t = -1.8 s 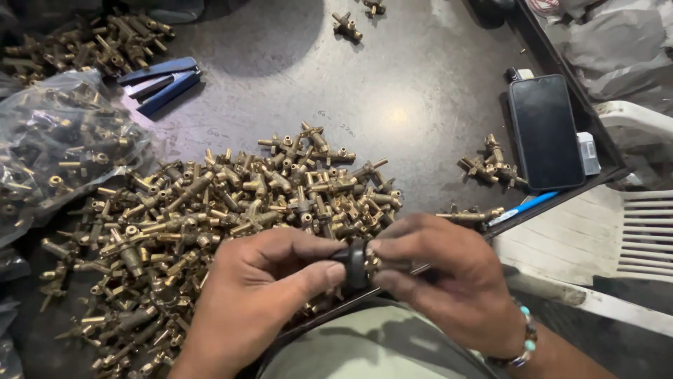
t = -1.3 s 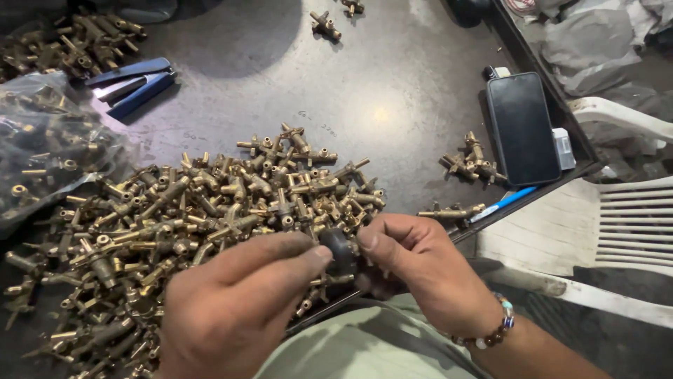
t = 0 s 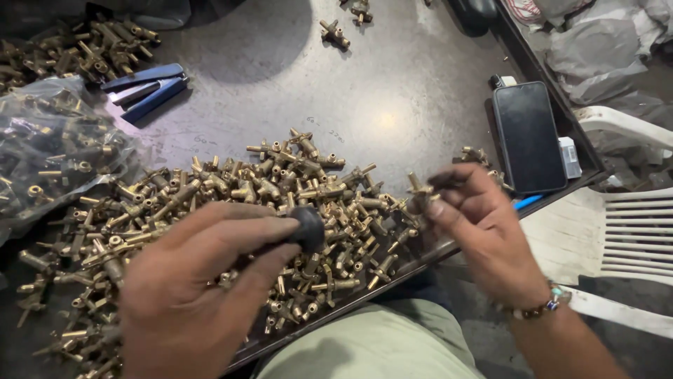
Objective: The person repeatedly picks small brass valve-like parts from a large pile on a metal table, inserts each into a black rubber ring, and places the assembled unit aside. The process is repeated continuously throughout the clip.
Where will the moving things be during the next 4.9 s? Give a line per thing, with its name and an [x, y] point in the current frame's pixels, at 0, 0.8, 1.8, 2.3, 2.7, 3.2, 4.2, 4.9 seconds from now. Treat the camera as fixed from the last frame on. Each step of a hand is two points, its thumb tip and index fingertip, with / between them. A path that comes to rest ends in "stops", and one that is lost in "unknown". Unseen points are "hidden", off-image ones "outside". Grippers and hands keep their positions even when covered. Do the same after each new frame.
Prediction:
black rubber ring knob: [305, 228] [367, 242] [347, 253] [264, 204] [309, 221] [373, 234] [354, 247] [249, 217]
brass valve: [424, 196] [390, 234] [376, 249] hidden hidden hidden hidden hidden
brass valve: [472, 156] [472, 156] [472, 156] [472, 156] [475, 152] [399, 228] [382, 240] hidden
brass valve: [496, 179] [496, 179] [496, 179] [496, 179] [496, 179] [496, 179] [496, 179] [478, 174]
left hand: [292, 249]/[289, 221] [339, 264]/[350, 243] [326, 269]/[323, 244] [243, 226]/[233, 200] [288, 241]/[283, 217] [352, 259]/[356, 233] [328, 268]/[338, 244] [233, 244]/[223, 218]
right hand: [433, 205]/[435, 181] [399, 233]/[383, 247] [376, 256]/[374, 239] [460, 161]/[475, 127] [464, 149]/[472, 145] [412, 206]/[405, 234] [381, 241]/[379, 264] [484, 174]/[481, 167]

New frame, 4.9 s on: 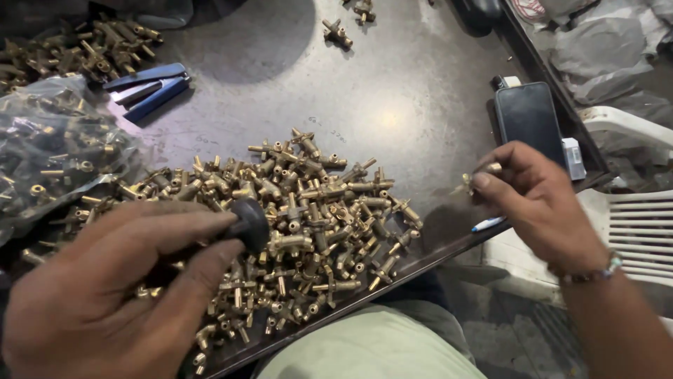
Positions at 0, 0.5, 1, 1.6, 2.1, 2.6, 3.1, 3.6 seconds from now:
black rubber ring knob: [249, 223] [357, 258] [345, 287] [339, 258] [343, 269] [344, 273] [343, 284] [340, 287]
brass valve: [476, 180] [389, 253] [372, 295] [370, 250] [364, 257] [364, 265] [364, 272] [363, 265]
left hand: [233, 250]/[223, 224] [342, 281]/[339, 255] [321, 281]/[334, 275] [331, 277]/[319, 266] [324, 296]/[326, 281] [325, 298]/[325, 282] [324, 312]/[320, 293] [326, 316]/[318, 296]
right hand: [483, 179]/[480, 172] [409, 245]/[393, 239] [373, 316]/[380, 284] [393, 276]/[372, 233] [388, 259]/[360, 242] [393, 253]/[360, 250] [391, 271]/[360, 258] [388, 265]/[364, 255]

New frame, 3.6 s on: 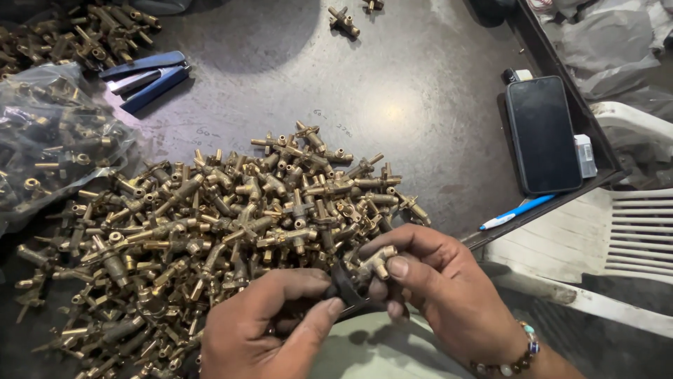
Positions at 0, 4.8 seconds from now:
black rubber ring knob: [346, 284] [313, 270]
left hand: [331, 313]/[323, 293] [309, 290]/[294, 275]
right hand: [396, 263]/[371, 252] [408, 167]/[405, 153]

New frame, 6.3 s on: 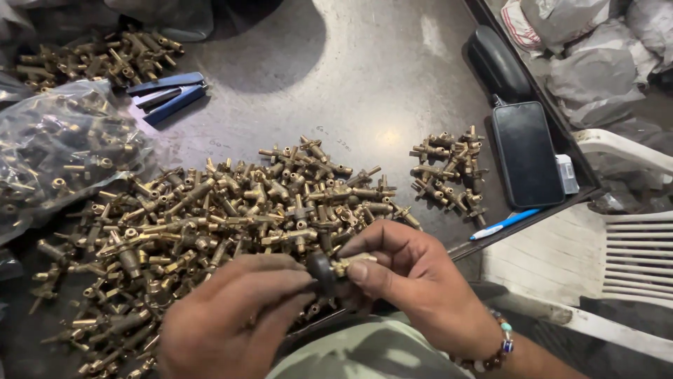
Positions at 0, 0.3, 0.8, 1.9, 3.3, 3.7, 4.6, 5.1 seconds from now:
black rubber ring knob: [321, 274] [244, 237] [194, 239] [354, 264] [213, 245] [193, 237] [347, 255] [334, 259]
brass valve: [430, 192] [430, 192] [443, 186] [377, 260] hidden hidden hidden hidden
brass valve: hidden hidden hidden [434, 170] [435, 167] [451, 163] [372, 252] [360, 255]
left hand: [308, 293]/[300, 275] [235, 262]/[223, 237] [172, 257]/[161, 236] [333, 282]/[328, 259] [198, 264]/[187, 242] [192, 262]/[178, 238] [333, 275]/[323, 252] [310, 277]/[307, 249]
right hand: [359, 269]/[345, 256] [435, 208]/[443, 186] [446, 202]/[455, 188] [383, 264]/[366, 268] [428, 172]/[442, 160] [442, 169]/[440, 163] [380, 249]/[367, 249] [363, 262]/[357, 256]

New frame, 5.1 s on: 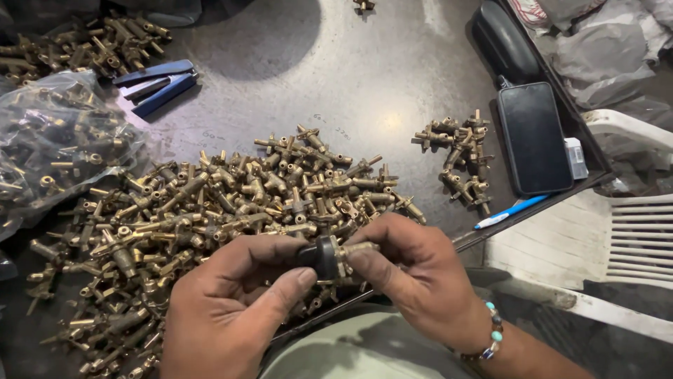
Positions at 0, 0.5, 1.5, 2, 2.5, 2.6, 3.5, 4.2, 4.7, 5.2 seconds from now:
black rubber ring knob: [326, 258] [295, 249] [202, 232] [282, 271] [313, 285] [319, 288] [312, 258] [275, 241] [334, 271] [339, 284]
brass valve: [352, 254] [327, 240] hidden hidden hidden hidden hidden hidden hidden hidden
brass valve: [456, 186] [456, 186] [422, 210] [351, 259] [346, 277] [346, 285] [343, 251] hidden hidden hidden
brass valve: [480, 197] [480, 197] [480, 197] [480, 197] [480, 197] [480, 197] [480, 197] [485, 193] [367, 257] [370, 275]
left hand: [301, 277]/[298, 248] [275, 265]/[267, 243] [181, 248]/[166, 226] [260, 301]/[252, 269] [299, 310]/[290, 284] [303, 315]/[297, 286] [291, 283]/[289, 264] [262, 266]/[252, 240] [315, 294]/[309, 271] [316, 311]/[321, 289]
right hand: [356, 261]/[350, 254] [361, 235]/[351, 234] [446, 206]/[437, 193] [375, 264]/[365, 244] [367, 291]/[363, 265] [364, 304]/[365, 277] [360, 254]/[344, 239] [474, 199]/[491, 193] [402, 256]/[395, 238] [383, 281]/[375, 265]

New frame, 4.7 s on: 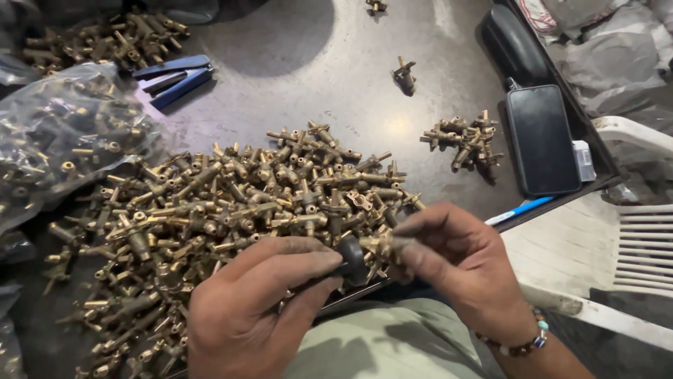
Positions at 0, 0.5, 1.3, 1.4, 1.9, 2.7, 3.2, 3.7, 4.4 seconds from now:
black rubber ring knob: [352, 259] [358, 270] [347, 280] [343, 280] [350, 263] [255, 233] [340, 243] [364, 256] [352, 265]
brass valve: [383, 248] [384, 267] [369, 278] [365, 280] [373, 261] hidden hidden hidden hidden
brass valve: [439, 138] [439, 138] [439, 138] [439, 138] [439, 138] [440, 140] [407, 213] [391, 250] [379, 264]
left hand: [333, 281]/[328, 257] [335, 297]/[341, 274] [326, 286]/[328, 273] [320, 280]/[326, 269] [325, 281]/[327, 259] [238, 258]/[229, 233] [322, 264]/[317, 240] [342, 275]/[343, 250] [331, 272]/[335, 254]
right hand: [417, 248]/[410, 231] [397, 272]/[390, 257] [377, 287]/[379, 275] [375, 290]/[374, 279] [377, 264]/[375, 249] [448, 149]/[457, 138] [426, 220]/[411, 205] [400, 246]/[387, 258] [376, 278]/[373, 249]

